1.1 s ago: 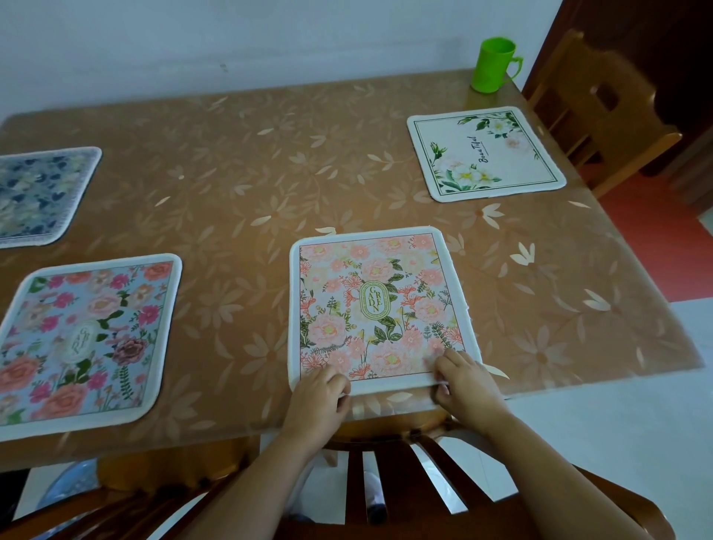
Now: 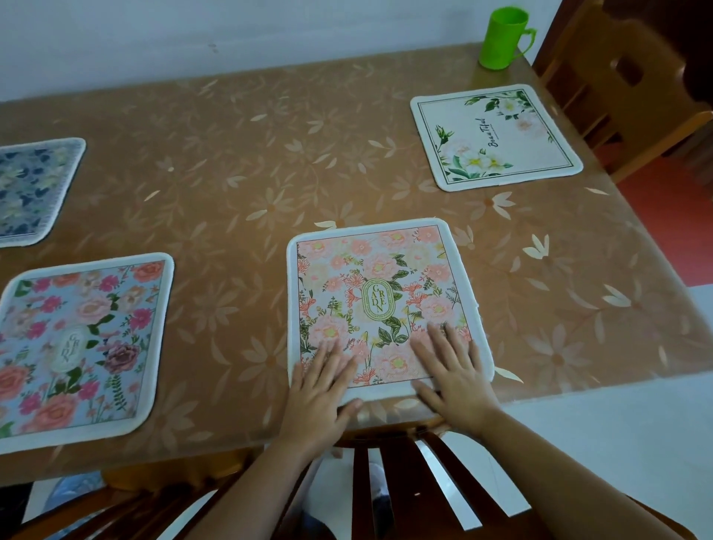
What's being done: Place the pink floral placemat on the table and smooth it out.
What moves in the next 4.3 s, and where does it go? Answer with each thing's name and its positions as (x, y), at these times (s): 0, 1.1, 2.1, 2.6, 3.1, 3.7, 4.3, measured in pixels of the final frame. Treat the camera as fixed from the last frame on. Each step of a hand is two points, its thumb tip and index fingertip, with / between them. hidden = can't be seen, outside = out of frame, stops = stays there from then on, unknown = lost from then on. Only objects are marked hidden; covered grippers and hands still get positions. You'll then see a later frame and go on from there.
left hand: (364, 396)/(358, 351) (359, 303)/(341, 262) (197, 419)/(195, 366) outside outside/(4, 395) (15, 457)/(9, 443) (9, 459)/outside
right hand: (411, 374)/(415, 333) (402, 283)/(417, 248) (234, 403)/(254, 349) (22, 472)/(48, 410) (42, 434)/(64, 383) (70, 446)/(89, 411) (85, 436)/(98, 419)

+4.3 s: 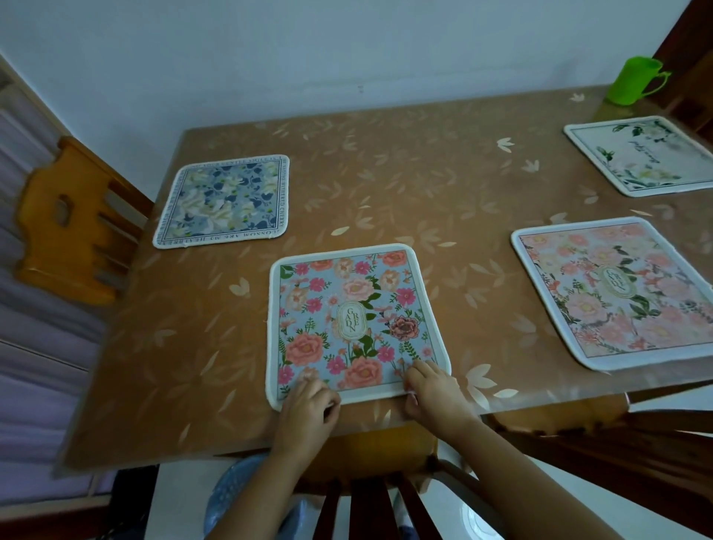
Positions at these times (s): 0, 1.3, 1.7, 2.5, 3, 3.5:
light blue placemat with pink roses: (352, 321) (367, 318) (365, 318) (368, 320) (369, 317) (370, 334)
left hand: (333, 412)/(333, 410) (375, 390)/(367, 353) (365, 329)/(355, 297) (343, 300)/(327, 274) (358, 367)/(343, 359) (366, 376)/(350, 335)
right hand: (408, 389)/(405, 378) (391, 391)/(390, 351) (369, 342)/(365, 301) (385, 299)/(394, 267) (395, 365)/(407, 327) (417, 377)/(418, 337)

